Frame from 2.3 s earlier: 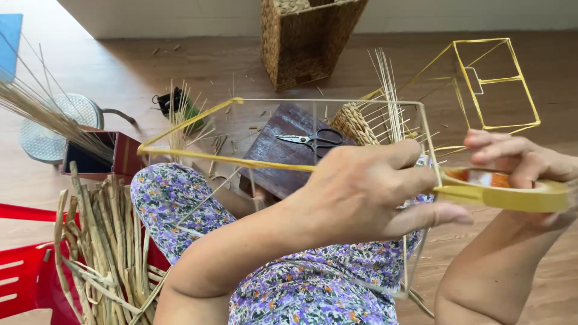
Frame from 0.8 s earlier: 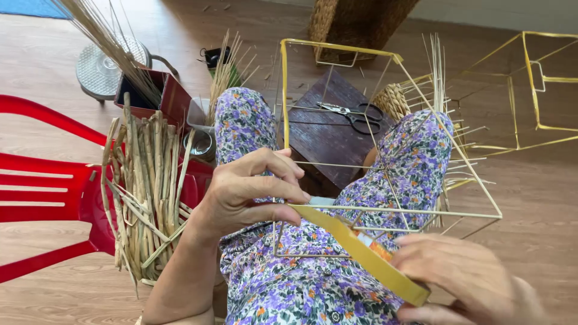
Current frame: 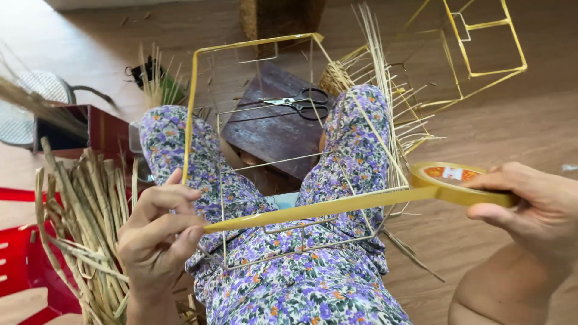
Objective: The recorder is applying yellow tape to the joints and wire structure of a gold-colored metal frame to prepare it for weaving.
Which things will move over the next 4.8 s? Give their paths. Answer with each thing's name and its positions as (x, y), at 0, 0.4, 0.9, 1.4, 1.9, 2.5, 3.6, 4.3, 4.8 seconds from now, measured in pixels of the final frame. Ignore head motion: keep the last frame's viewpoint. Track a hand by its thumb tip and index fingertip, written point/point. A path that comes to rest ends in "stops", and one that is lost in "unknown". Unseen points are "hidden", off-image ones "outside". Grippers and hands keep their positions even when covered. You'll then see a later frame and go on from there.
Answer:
gold wire basket frame, partly taped: (284, 153) (285, 151) (282, 151) (269, 145) (303, 93) (277, 126) (280, 124) (300, 118) (296, 119)
roll of yellow tape: (462, 183) (423, 178) (375, 183) (356, 183) (303, 130) (297, 117) (394, 139) (422, 130) (353, 143)
left hand: (205, 225)/(203, 218) (206, 225)/(198, 217) (307, 217)/(316, 200) (380, 210)/(378, 190) (244, 149)/(262, 174) (238, 142)/(227, 140) (243, 159)/(232, 153) (241, 172)/(233, 162) (331, 161)/(333, 142)
right hand: (463, 212)/(465, 182) (432, 192)/(433, 174) (410, 214)/(390, 189) (396, 209)/(376, 183) (299, 176)/(293, 130) (280, 146)/(285, 110) (418, 145)/(394, 119) (429, 133)/(429, 119) (387, 173)/(354, 164)

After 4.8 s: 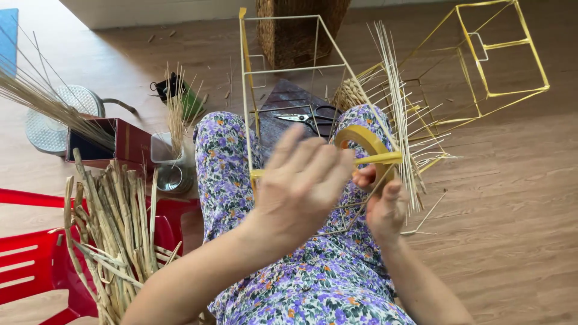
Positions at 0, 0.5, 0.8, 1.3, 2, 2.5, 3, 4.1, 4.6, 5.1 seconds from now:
gold wire basket frame, partly taped: (312, 131) (271, 128) (279, 114) (291, 136) (284, 149) (288, 139) (302, 144) (292, 143) (283, 175) (284, 197)
roll of yellow tape: (366, 155) (316, 162) (273, 165) (270, 173) (258, 154) (477, 147) (439, 160) (413, 158) (365, 189) (301, 167)
left hand: (345, 172)/(347, 154) (289, 154)/(299, 151) (192, 184)/(216, 190) (205, 175)/(212, 176) (232, 172)/(219, 169) (228, 179)/(223, 172) (225, 178)/(221, 172) (385, 171)/(387, 164) (343, 269)/(309, 231) (219, 178)/(223, 157)
right hand: (399, 187)/(366, 176) (322, 180)/(322, 157) (276, 190)/(274, 164) (271, 188)/(272, 170) (239, 178)/(225, 134) (470, 149)/(464, 138) (425, 159)/(426, 144) (404, 153)/(409, 152) (367, 180)/(384, 169) (311, 174)/(324, 167)

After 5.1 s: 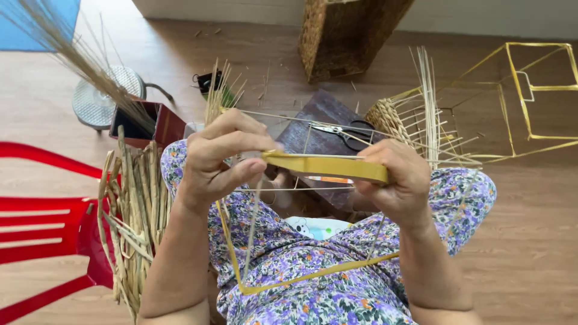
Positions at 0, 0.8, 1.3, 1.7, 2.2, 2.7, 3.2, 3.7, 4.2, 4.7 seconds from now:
gold wire basket frame, partly taped: (321, 194) (327, 185) (335, 177) (338, 179) (336, 177) (329, 172) (331, 169) (314, 179) (334, 195) (333, 208)
roll of yellow tape: (339, 169) (280, 183) (499, 195) (505, 177) (489, 173) (447, 177) (450, 180) (443, 180) (496, 226) (363, 236)
left hand: (267, 166)/(272, 148) (227, 168)/(232, 157) (239, 159)/(238, 157) (225, 152)/(229, 156) (229, 143)/(233, 151) (276, 159)/(270, 161) (373, 152)/(360, 142) (441, 175)/(441, 167) (478, 263)/(436, 235) (310, 240)/(296, 229)
right hand: (348, 177)/(362, 172) (285, 198)/(298, 184) (497, 219)/(496, 197) (485, 173)/(496, 172) (470, 165)/(479, 155) (465, 175)/(455, 169) (468, 175)/(457, 168) (443, 184)/(442, 171) (460, 212)/(478, 205) (366, 240)/(379, 224)

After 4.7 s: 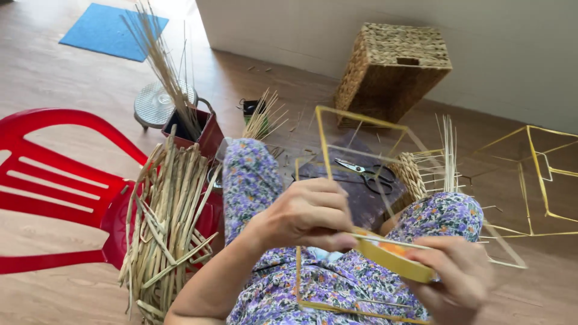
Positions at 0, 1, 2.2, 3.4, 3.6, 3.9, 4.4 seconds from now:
gold wire basket frame, partly taped: (384, 221) (368, 202) (368, 205) (369, 190) (392, 187) (374, 187) (360, 187)
roll of yellow tape: (395, 259) outside (449, 250) (382, 229) (366, 207) (327, 190) (344, 212)
left hand: (357, 245)/(343, 232) (314, 231)/(317, 218) (397, 242)/(389, 233) (361, 254)/(327, 233) (323, 202)/(310, 192) (293, 173)/(294, 169) (278, 184)/(283, 171)
right hand: (396, 264)/(414, 251) outside (461, 268)/(459, 256) (387, 223)/(404, 215) (366, 199)/(385, 201) (333, 197)/(349, 195) (357, 260)/(356, 216)

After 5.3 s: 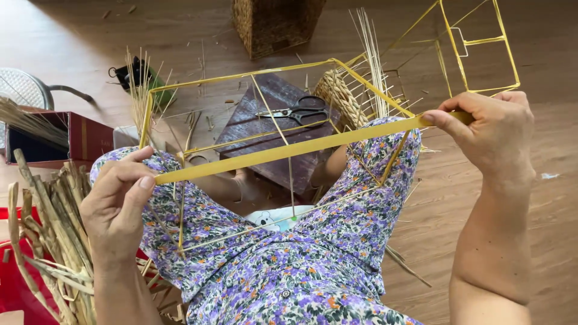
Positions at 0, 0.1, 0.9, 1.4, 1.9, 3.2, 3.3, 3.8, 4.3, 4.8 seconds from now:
gold wire basket frame, partly taped: (284, 149) (285, 149) (283, 149) (281, 149) (269, 147) (277, 172) (279, 170) (273, 170) (274, 172) (277, 163)
roll of yellow tape: (444, 118) (445, 117) (411, 128) (404, 127) (397, 130) (260, 236) (268, 256) (472, 181) (440, 199) (476, 185)
left hand: (150, 177)/(155, 179) (151, 176)/(156, 179) (176, 170)/(173, 169) (278, 152)/(274, 149) (373, 133)/(374, 129) (208, 251)/(206, 228) (205, 257)/(204, 230) (211, 260)/(204, 245) (191, 253)/(192, 240) (196, 235)/(200, 220)
right hand: (430, 118)/(446, 116) (426, 115)/(443, 116) (413, 108)/(414, 110) (413, 109)/(411, 114) (403, 110)/(402, 116) (268, 289)/(284, 239) (272, 313)/(283, 258) (474, 216)/(461, 193) (447, 216)/(448, 190) (478, 215)/(465, 197)

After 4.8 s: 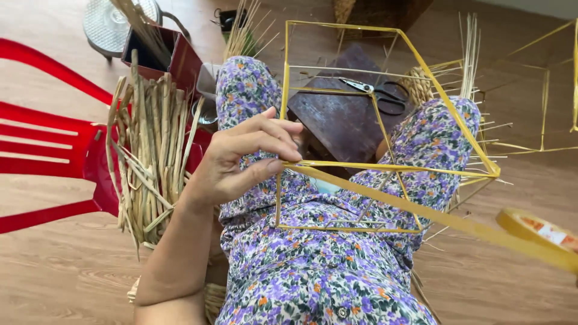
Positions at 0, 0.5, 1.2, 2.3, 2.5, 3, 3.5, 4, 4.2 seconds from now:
gold wire basket frame, partly taped: (366, 135) (355, 136) (357, 136) (345, 130) stops
roll of yellow tape: (546, 239) (499, 297) (501, 294) (488, 288) (467, 280) (434, 268) (432, 266) (421, 256) (420, 254)
left hand: (282, 171)/(292, 158) (267, 207)/(264, 185) (292, 198)/(290, 185) (322, 228)/(321, 213) (334, 250)/(336, 235) (404, 288)/(406, 253) (414, 262)/(423, 233) (415, 262)/(426, 265) (416, 260)/(425, 266)
right hand: (539, 271)/(527, 248) (519, 303)/(524, 305) outside/(503, 294) outside/(491, 283) outside/(479, 277) (444, 324)/(456, 291) outside/(457, 303) (557, 144)/(541, 144) (436, 69)/(432, 66)

